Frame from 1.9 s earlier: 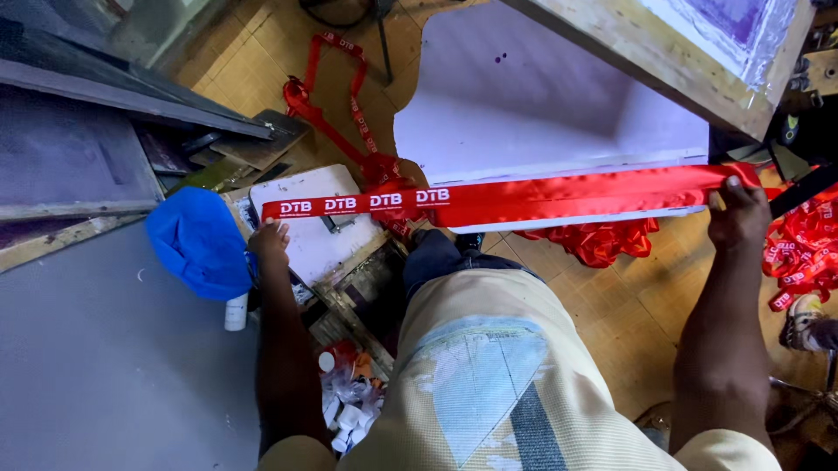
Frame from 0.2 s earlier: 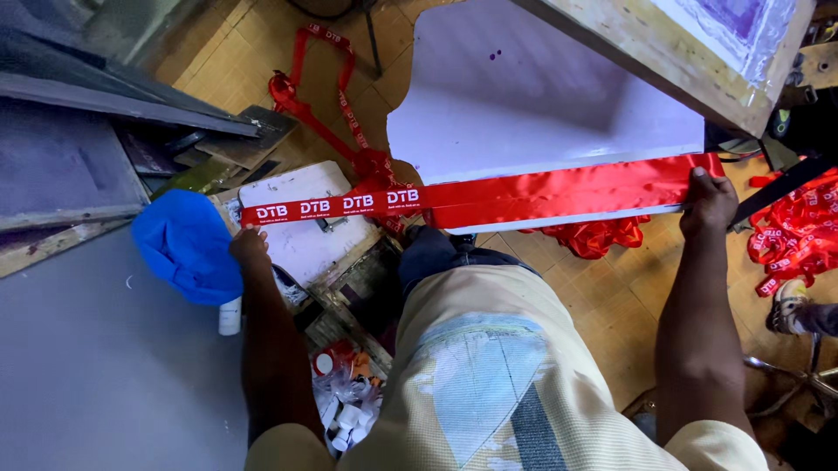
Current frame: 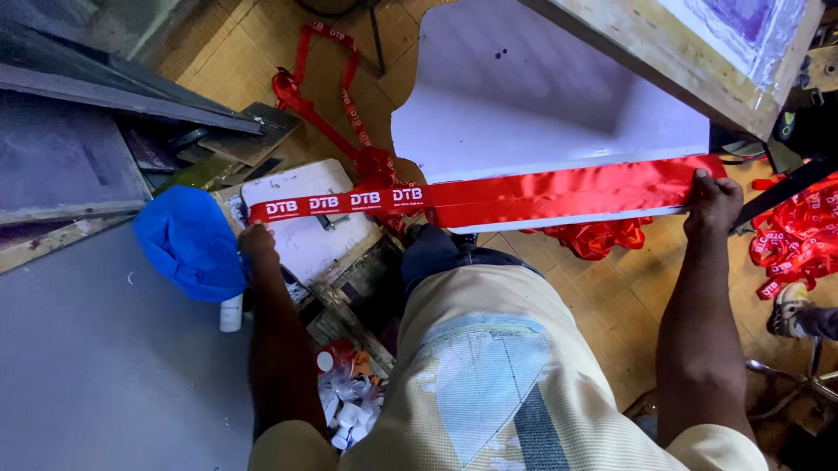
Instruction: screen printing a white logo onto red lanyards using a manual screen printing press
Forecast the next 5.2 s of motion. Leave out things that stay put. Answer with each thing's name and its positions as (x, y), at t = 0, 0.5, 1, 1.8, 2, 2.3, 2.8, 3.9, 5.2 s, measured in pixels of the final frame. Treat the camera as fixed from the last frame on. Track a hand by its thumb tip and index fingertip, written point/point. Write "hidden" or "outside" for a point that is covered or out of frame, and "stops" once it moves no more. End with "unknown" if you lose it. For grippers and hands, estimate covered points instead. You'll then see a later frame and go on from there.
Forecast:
red satin lanyard strip: (484, 190) (510, 181) (514, 181) (514, 181) hidden hidden hidden hidden hidden
red satin lanyard strip: (498, 212) (504, 207) (527, 211) (527, 211) (527, 211) hidden hidden hidden hidden
wooden screen printing frame: (707, 33) (707, 33) (707, 33) outside (619, 14) (622, 56) (541, 98) (530, 108) (511, 125)
small dark squeegee: hidden hidden hidden hidden outside outside (743, 18) (543, 162) (459, 178)
left hand: (258, 218)/(264, 225) (483, 216)/(484, 191) (414, 222)/(407, 207) (415, 215)/(431, 225) (359, 197)/(391, 194) (373, 251)/(377, 235) (387, 235)/(378, 236) (402, 210)/(403, 223) (410, 223)/(401, 224)
right hand: (700, 168)/(720, 183) (505, 208)/(517, 190) (632, 172)/(647, 163) (690, 154)/(698, 150) (689, 215)/(706, 198) (707, 264)/(699, 245) (755, 31)/(790, 35) (561, 192)/(570, 162) (486, 198)/(493, 189)

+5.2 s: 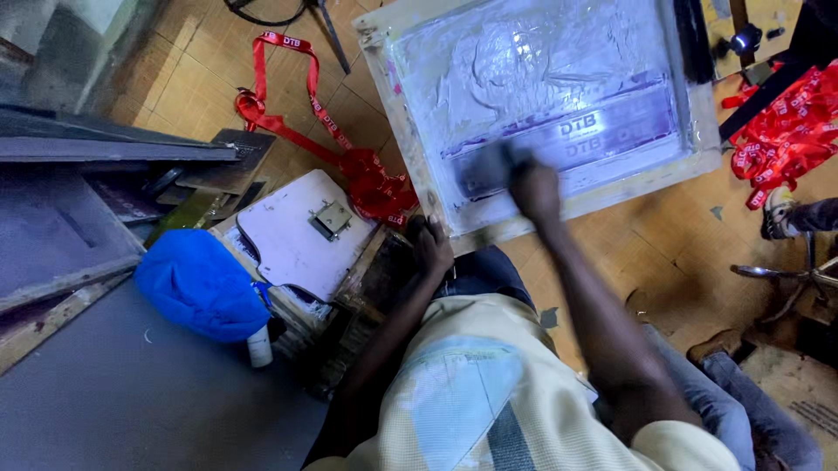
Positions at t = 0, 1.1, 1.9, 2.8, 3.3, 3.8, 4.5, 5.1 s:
wooden screen printing frame: (537, 105) (526, 85) (525, 90) (566, 88) (684, 54) outside (788, 23) outside
small dark squeegee: (491, 167) (486, 162) (641, 86) (710, 29) (710, 29) hidden hidden hidden
left hand: (439, 221)/(429, 224) (433, 210)/(441, 224) (436, 211)/(442, 221) (440, 225)/(450, 242) (464, 221)/(458, 271) (459, 196)/(468, 209) (467, 209)/(475, 207) (467, 203)/(471, 200)
right hand: (515, 181)/(519, 170) (499, 185)/(517, 163) (633, 92)/(652, 75) (655, 124)/(661, 114) (630, 206)/(634, 206) (717, 178)/(746, 157) (761, 130)/(770, 120) (721, 116)/(731, 130)

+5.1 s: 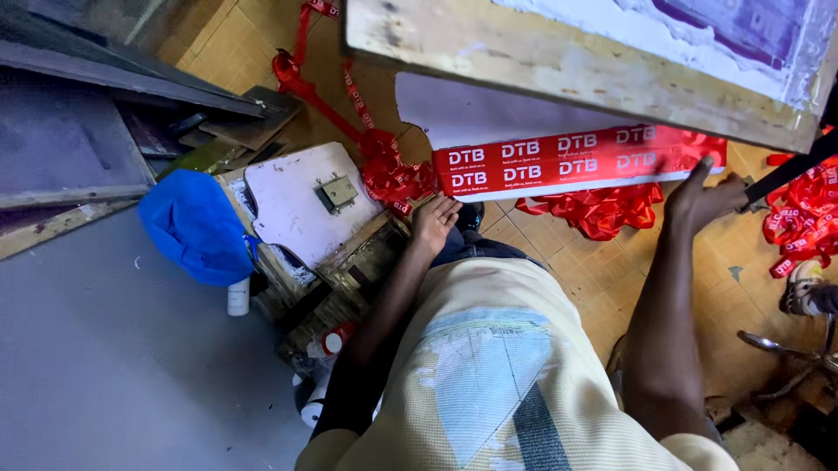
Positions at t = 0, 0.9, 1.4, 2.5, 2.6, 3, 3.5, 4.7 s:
red satin lanyard strip: (508, 177) (554, 168) (588, 176) (498, 176) (498, 175) (500, 177) (501, 177) (510, 183)
left hand: (441, 194)/(448, 192) (451, 188)/(453, 191) (367, 197)/(356, 185) (264, 215)/(261, 213) (264, 214)/(263, 213) (264, 211)/(265, 213) (270, 210)/(271, 212) (453, 200)/(451, 185)
right hand: (715, 155)/(728, 173) (725, 155)/(725, 173) outside (710, 154)/(716, 153) (707, 157)/(718, 155) (715, 150)/(720, 156) (715, 148)/(719, 156) (666, 179)/(663, 173)

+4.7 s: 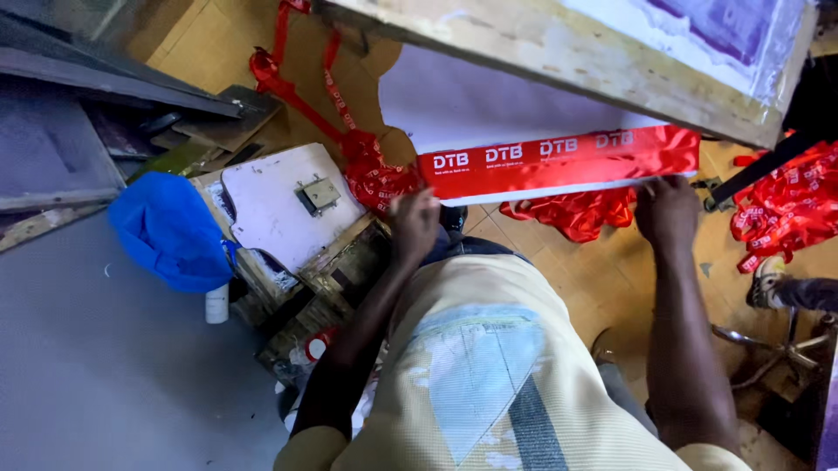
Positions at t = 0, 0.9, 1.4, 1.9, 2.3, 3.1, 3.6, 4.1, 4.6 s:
red satin lanyard strip: (498, 154) (498, 154) (498, 158) (543, 152) (569, 159) (480, 167) stops
left hand: (435, 203)/(433, 188) (398, 176)/(419, 178) (413, 177)/(416, 182) (421, 178)/(428, 184) (362, 183)/(359, 179) (233, 204)/(240, 203) (243, 198)/(242, 202) (237, 203)/(239, 206) (244, 205)/(246, 212)
right hand: (640, 181)/(638, 175) (685, 145)/(684, 147) (703, 124)/(666, 134) (737, 133)/(744, 137) (828, 174)/(825, 149) (681, 141)/(689, 153) (683, 139)/(692, 150) (687, 141)/(698, 159) (688, 142)/(702, 165)

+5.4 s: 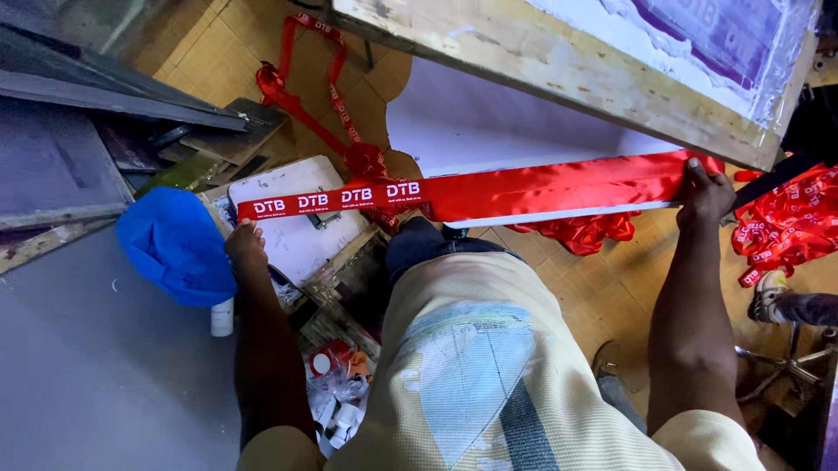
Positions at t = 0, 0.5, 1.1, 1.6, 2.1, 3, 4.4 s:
red satin lanyard strip: (482, 186) (489, 185) (511, 183) (511, 183) hidden hidden hidden
wooden screen printing frame: (642, 46) (642, 46) (642, 46) (642, 46) outside (535, 122) (497, 116)
small dark squeegee: hidden hidden outside outside outside (670, 90) (410, 164)
left hand: (249, 218)/(248, 224) (270, 221)/(270, 229) (445, 205)/(447, 180) (437, 220)/(433, 227) (340, 181)/(373, 194) (396, 235)/(393, 236) (383, 214)/(389, 227)
right hand: (689, 156)/(702, 180) (692, 155)/(721, 174) (580, 172)/(591, 169) (602, 166)/(634, 163) (623, 200)/(628, 201) (661, 89)/(681, 76) (438, 169)/(435, 154)

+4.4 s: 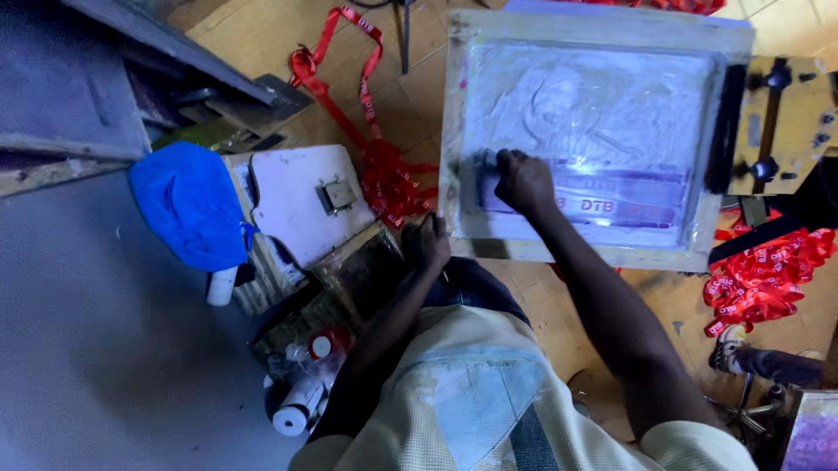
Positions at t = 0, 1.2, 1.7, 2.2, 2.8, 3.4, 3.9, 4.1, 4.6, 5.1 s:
wooden screen printing frame: (589, 141) (582, 144) (588, 155) (591, 153) (591, 152) (586, 144) (583, 152) (583, 149) (574, 153) (581, 147)
small dark squeegee: (495, 170) (611, 196) (643, 168) (615, 149) (637, 143) (684, 200) (616, 213) (536, 202) (653, 200) (577, 194)
right hand: (504, 180)/(502, 166) (641, 200)/(617, 184) (637, 177)/(649, 155) (611, 164)/(619, 144) (640, 165)/(640, 146) (692, 219)/(699, 210) (605, 230)/(619, 230) (529, 231)/(540, 226) (638, 205)/(653, 200) (599, 221)/(601, 204)

